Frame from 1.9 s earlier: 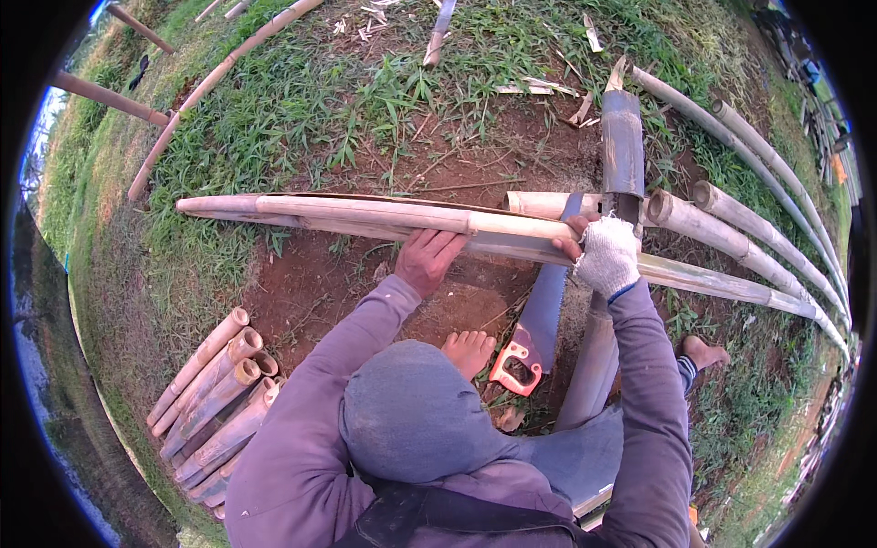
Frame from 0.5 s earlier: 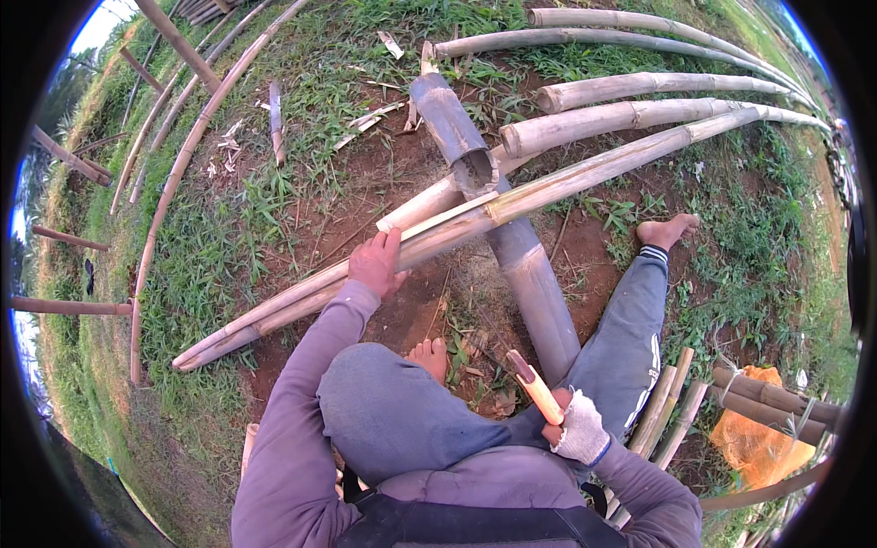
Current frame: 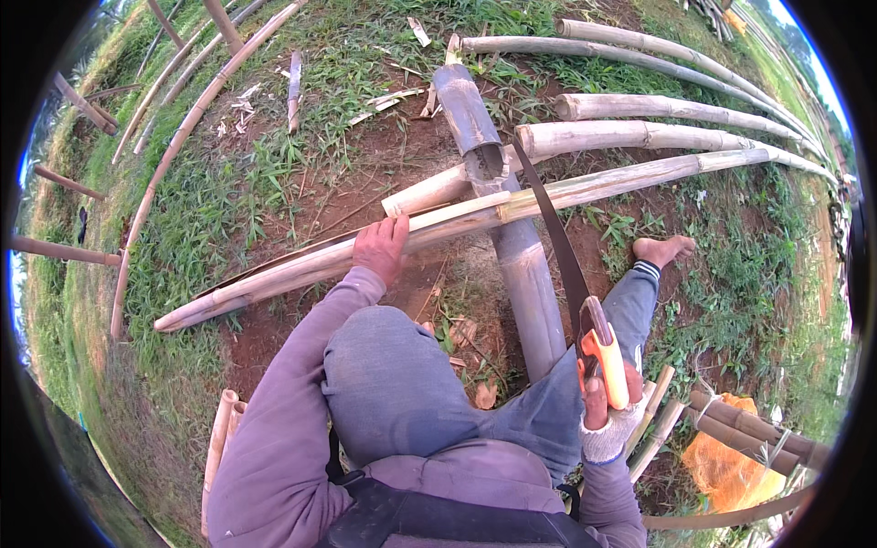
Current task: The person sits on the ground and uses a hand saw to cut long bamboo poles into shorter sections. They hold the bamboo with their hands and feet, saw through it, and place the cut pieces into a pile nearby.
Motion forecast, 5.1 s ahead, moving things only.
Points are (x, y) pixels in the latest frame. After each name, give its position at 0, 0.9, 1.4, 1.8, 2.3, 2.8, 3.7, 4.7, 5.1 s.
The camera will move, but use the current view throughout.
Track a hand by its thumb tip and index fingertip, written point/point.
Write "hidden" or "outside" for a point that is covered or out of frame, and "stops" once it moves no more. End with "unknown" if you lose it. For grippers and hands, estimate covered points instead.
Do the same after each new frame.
hand saw with orange handle: (575, 281) (542, 275) (537, 248) (531, 235) (517, 239) (520, 266) (489, 229) (498, 259) (489, 219)
long bamboo pole: (562, 195) (558, 195) (574, 188) (564, 188) (546, 187) (541, 191) (537, 194) (522, 202) (533, 199)
thin pale bamboo strip: (336, 251) (345, 251) (351, 243) (299, 225) (282, 238) stops
left hand: (404, 257)/(403, 216) (402, 258)/(403, 220) (404, 251)/(398, 214) (399, 215)/(385, 182) (407, 255)/(398, 224) (401, 258)/(395, 225) (392, 263)/(387, 229) (390, 271)/(379, 246) (390, 271)/(378, 246)
right hand: (600, 377)/(606, 364) (557, 339)/(563, 331) (557, 321)/(566, 314) (545, 315)/(554, 305) (536, 316)/(555, 287) (540, 341)/(554, 313) (514, 295)/(524, 268) (527, 335)/(543, 303) (508, 295)/(526, 266)

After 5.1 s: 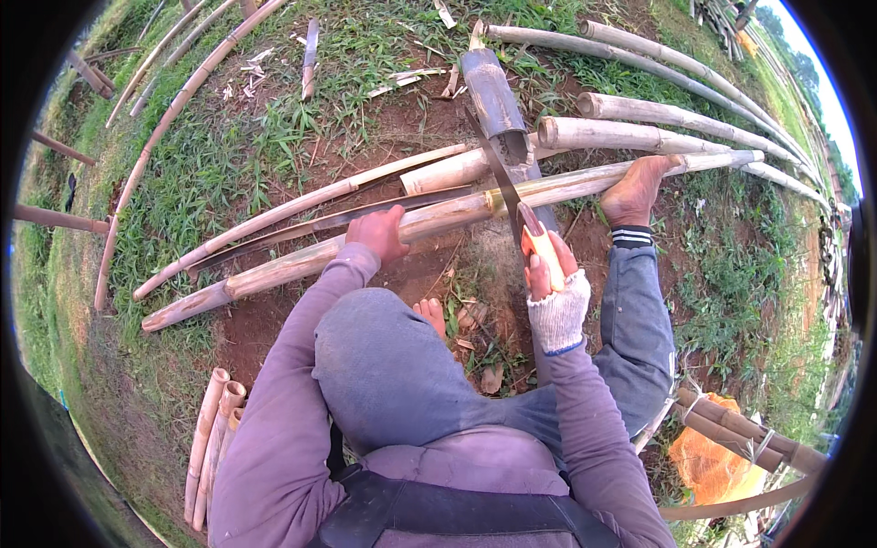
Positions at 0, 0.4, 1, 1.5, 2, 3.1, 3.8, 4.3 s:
hand saw with orange handle: (515, 203) (537, 279) (525, 237) (518, 243) (522, 254) (518, 224) (521, 228) (506, 220)
right hand: (535, 277)/(552, 250) (561, 357)/(575, 323) (550, 297)/(559, 271) (554, 307)/(561, 281) (557, 311)/(565, 284) (543, 279)/(546, 258) (536, 293)/(550, 264) (531, 287)/(544, 265)

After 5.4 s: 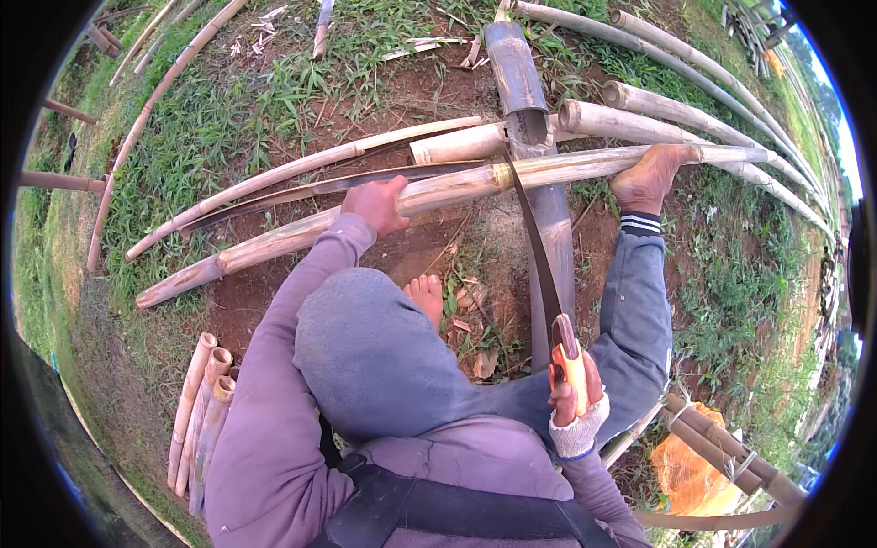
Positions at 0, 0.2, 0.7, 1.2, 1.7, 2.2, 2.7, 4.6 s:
hand saw with orange handle: (548, 285) (504, 175) (499, 158) (503, 170) (503, 169) (508, 170) (496, 163) (497, 206)
long bamboo pole: (567, 166) (550, 153) (550, 152) (547, 151) (548, 153) (548, 153) (546, 151) (587, 170)
left hand: (403, 221)/(399, 188) (386, 218)/(380, 186) (387, 217)/(380, 184) (384, 221)/(377, 187) stops
right hand: (554, 345)/(571, 310) (527, 255)/(538, 228) (524, 243)/(538, 226) (524, 247)/(537, 225) (529, 264)/(540, 241) (533, 256)/(538, 226) (519, 258)/(535, 248) (615, 139)/(648, 123)

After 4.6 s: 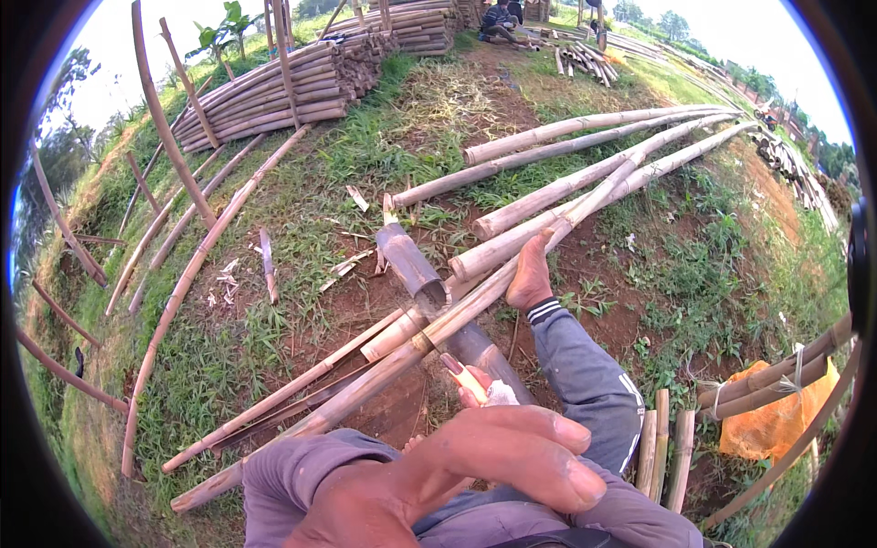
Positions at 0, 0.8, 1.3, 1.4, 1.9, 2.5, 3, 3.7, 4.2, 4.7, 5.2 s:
hand saw with orange handle: (447, 360) (448, 353) (441, 353) (451, 351) (439, 341) (433, 339) (436, 341) (468, 381) (450, 381) (411, 351) (402, 336)
long bamboo pole: (466, 312) (466, 312) (466, 312) (466, 312) (472, 308) (469, 304) (470, 304) (460, 299) (498, 253) stops
short bamboo section: hidden hidden hidden hidden hidden hidden hidden hidden (321, 428) (254, 513) outside
left hand: outside outside outside (418, 542)/(479, 527) (381, 400)/(365, 376) (375, 399)/(361, 381) (376, 399)/(362, 380) (369, 399)/(354, 377) (376, 424)/(366, 405) (382, 434)/(378, 428) outside
right hand: (507, 264)/(523, 235) (516, 258)/(541, 223) (491, 296)/(505, 268) (480, 357)/(492, 330) (460, 377)/(470, 352) (466, 378)/(471, 355) (464, 378)/(470, 356) (496, 418)/(501, 391) (471, 414)/(480, 378) (433, 374)/(438, 374) (479, 368)/(481, 360)

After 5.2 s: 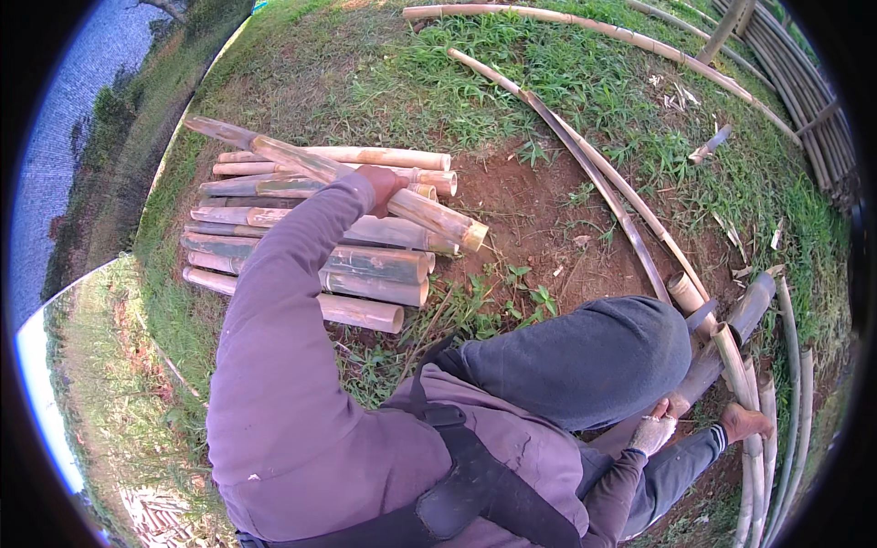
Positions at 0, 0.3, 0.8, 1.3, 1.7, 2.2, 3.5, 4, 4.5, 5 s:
hand saw with orange handle: (696, 321) (699, 327) (653, 365) (649, 352) (658, 360) stops
long bamboo pole: (745, 404) (745, 404) (745, 404) (756, 432) (739, 410) (676, 296) (642, 271) (658, 288) (674, 276) (628, 251)
short bamboo section: (343, 178) (312, 185) (388, 169) stops
thin pale bamboo strip: (619, 184) (619, 184) (619, 184) (619, 184) (619, 184) (619, 184) (608, 172) (612, 194) (663, 200) (625, 230)
left hand: (383, 212)/(403, 192) (361, 198)/(372, 176) (420, 178)/(416, 169) (694, 321)/(721, 309) (674, 303)/(697, 287) (544, 185)/(557, 145) (633, 179)/(641, 180) (630, 217)/(640, 202) (666, 208)/(687, 196) (685, 308)/(703, 298)
right hand: (665, 402)/(668, 400) (641, 413)/(649, 409) (609, 404)/(620, 406) (584, 404)/(587, 404) (628, 399)/(635, 399) (692, 398)/(710, 401) (694, 367)/(725, 344) (693, 361)/(723, 347) (731, 330)/(765, 319) (728, 386)/(746, 363)

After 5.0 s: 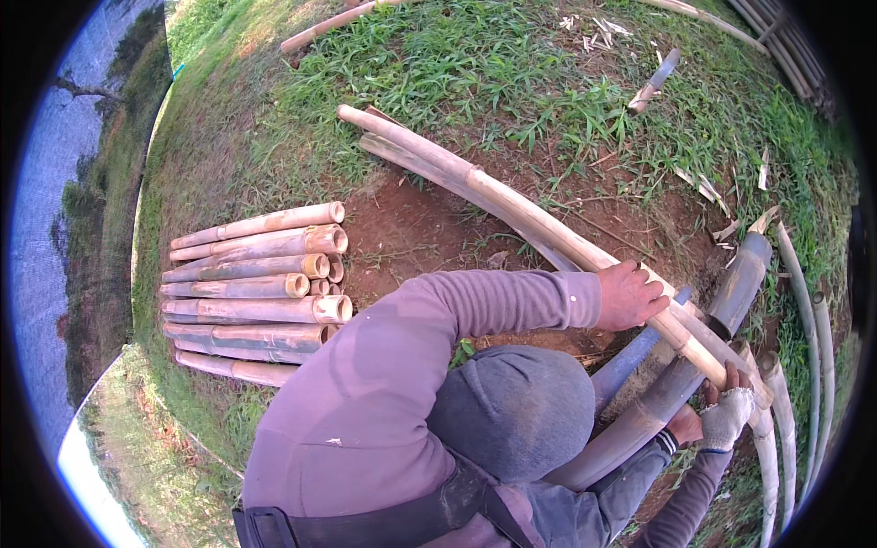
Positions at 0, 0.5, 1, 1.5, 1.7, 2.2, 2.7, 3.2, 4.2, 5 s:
hand saw with orange handle: (626, 362) (626, 362) (626, 362) (626, 362) (599, 355) (605, 380) (624, 497) (670, 441) (685, 406) (670, 430)
long bamboo pole: (562, 247) (572, 250) (571, 250) (629, 289) (628, 281) (606, 241) (563, 235) (559, 240) (563, 236) (568, 263)
thin pale bamboo strip: (548, 226) (561, 235) (564, 238) (643, 291) (649, 287) (625, 247) (574, 237) (572, 240) (579, 239) (572, 175)
left hand: (636, 317)/(660, 299) (675, 346)/(688, 329) (656, 332)/(670, 310) (656, 313)/(673, 296) (648, 312)/(672, 291) (594, 262)/(625, 237) (536, 243)/(566, 219) (537, 246)/(567, 221) (549, 237)/(562, 213) (591, 317)/(624, 287)
right hand: (712, 389)/(733, 362) (737, 402)/(754, 377) (722, 383)/(738, 361) (627, 426)/(655, 418) (534, 427)/(554, 410) (536, 454)/(549, 450) (555, 540)/(572, 538) (621, 497)/(629, 493) (643, 464)/(647, 464) (623, 484)/(634, 485)

